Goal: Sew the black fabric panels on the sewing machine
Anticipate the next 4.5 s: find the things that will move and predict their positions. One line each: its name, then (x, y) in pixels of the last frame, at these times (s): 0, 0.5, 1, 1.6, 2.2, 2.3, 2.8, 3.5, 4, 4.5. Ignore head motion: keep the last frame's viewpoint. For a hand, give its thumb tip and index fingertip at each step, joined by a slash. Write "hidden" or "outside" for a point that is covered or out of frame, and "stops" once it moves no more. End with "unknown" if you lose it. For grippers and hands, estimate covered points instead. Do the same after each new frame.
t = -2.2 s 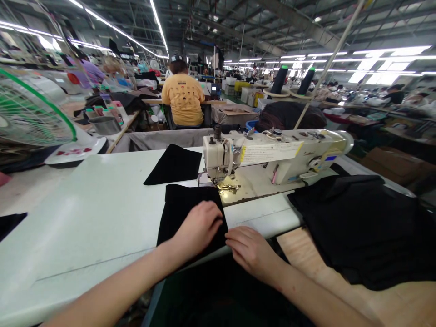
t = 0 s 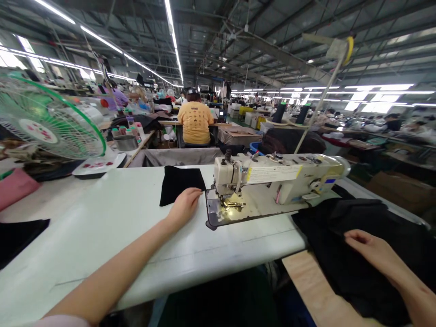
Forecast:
black fabric panel: (361, 232) (355, 227) (372, 231) (361, 251) (264, 245) (261, 244) (246, 239) (215, 244) (217, 239) (225, 242)
left hand: (198, 196)/(204, 196) (206, 182)/(203, 178) (206, 181)/(201, 172) (255, 241)/(264, 212) (251, 209)/(240, 209) (232, 198)/(225, 194) unknown
right hand: (343, 238)/(344, 241) (340, 237)/(340, 240) (371, 233)/(369, 236) (358, 216)/(352, 221) (299, 235)/(289, 225) (300, 202)/(293, 204) (390, 249)/(390, 234) (246, 226)/(249, 231) (244, 217)/(246, 220) (264, 220)/(262, 217)

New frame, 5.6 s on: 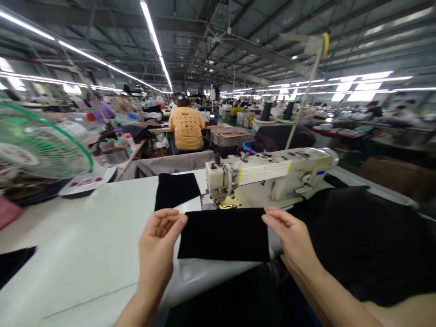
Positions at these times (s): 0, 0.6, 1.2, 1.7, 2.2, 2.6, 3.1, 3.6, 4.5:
black fabric panel: (223, 234) (230, 237) (179, 270) (199, 259) (200, 247) (197, 233) (197, 219) (193, 199) (180, 194)
left hand: (187, 217)/(177, 215) (186, 227)/(172, 223) (198, 203)/(199, 203) (213, 211)/(213, 210) (216, 206)/(215, 204) (226, 253)/(229, 253) (224, 252)/(231, 246) (215, 216)/(221, 216) (204, 209)/(207, 201)
right hand: (264, 217)/(264, 216) (267, 215)/(272, 218) (231, 283)/(232, 283) (240, 267)/(236, 274) (241, 265)/(234, 270) (242, 270)/(232, 270) (233, 246)/(224, 245) (223, 216)/(220, 217) (333, 231)/(337, 235)

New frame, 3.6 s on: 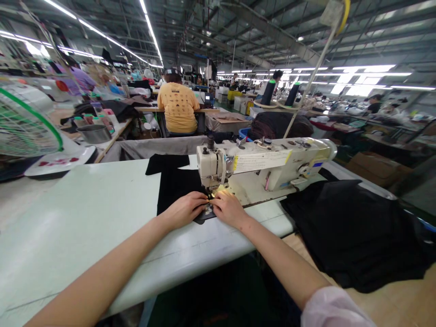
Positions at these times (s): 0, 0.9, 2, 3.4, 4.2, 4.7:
black fabric panel: (180, 188) (167, 181) (168, 184) stops
black fabric panel: hidden (347, 217) (261, 243) (215, 275) (219, 237) (222, 235)
left hand: (205, 206)/(211, 206) (192, 198)/(197, 190) (234, 216)/(245, 211) unknown
right hand: (214, 206)/(210, 207) (322, 222)/(325, 226) (240, 275)/(268, 213) (261, 275)/(270, 293) (241, 209)/(244, 209) (266, 208)/(264, 208)

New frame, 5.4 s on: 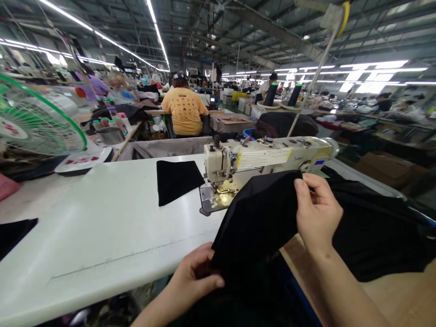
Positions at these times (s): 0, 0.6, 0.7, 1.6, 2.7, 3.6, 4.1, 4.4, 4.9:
black fabric panel: (258, 223) (255, 256) (267, 259) (229, 211) (217, 216) (230, 212) (186, 211) (186, 237) (192, 228)
left hand: (222, 281)/(220, 272) (223, 264)/(241, 233) (221, 259)/(238, 232) (197, 201)/(200, 202) (188, 195)/(183, 199) (182, 200)/(169, 202) (166, 169)/(161, 166) (205, 192)/(205, 190) (210, 192)/(209, 189)
right hand: (299, 181)/(297, 183) (304, 216)/(299, 222) unknown

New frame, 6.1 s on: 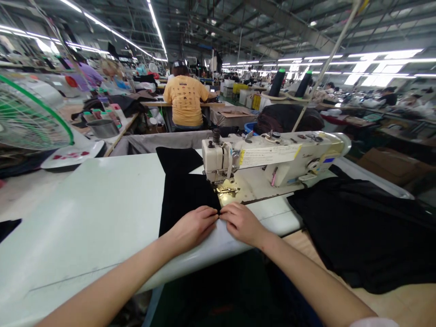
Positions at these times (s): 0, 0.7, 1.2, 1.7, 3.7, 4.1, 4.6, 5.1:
black fabric panel: (188, 200) (181, 180) (164, 171) stops
black fabric panel: hidden hidden (354, 213) (359, 223) (211, 267) (212, 227) (211, 235) (211, 235)
left hand: (216, 224)/(221, 222) (209, 197)/(213, 189) (192, 191)/(194, 189) (204, 203)/(207, 199) unknown
right hand: (226, 221)/(217, 221) (239, 201)/(233, 196) (326, 219)/(326, 222) (352, 206)/(355, 212) (260, 261)/(261, 273) (238, 206)/(238, 210) (243, 209)/(244, 204) (255, 205)/(254, 200)

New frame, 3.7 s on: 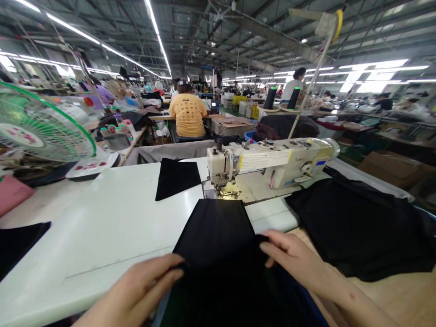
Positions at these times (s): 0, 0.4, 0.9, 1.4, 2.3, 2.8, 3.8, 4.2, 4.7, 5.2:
black fabric panel: (218, 250) (218, 224) (217, 227) (217, 224) (220, 214) (223, 216) (196, 244) (199, 231) (197, 227) (196, 201)
right hand: (258, 243)/(259, 254) (240, 205)/(240, 209) (244, 205)/(245, 202) (253, 200)/(253, 198) (256, 195)/(257, 195) (258, 194)/(263, 198) (235, 250)/(231, 256) (236, 243)/(230, 246) (237, 245)/(230, 248) (231, 225)/(223, 225)

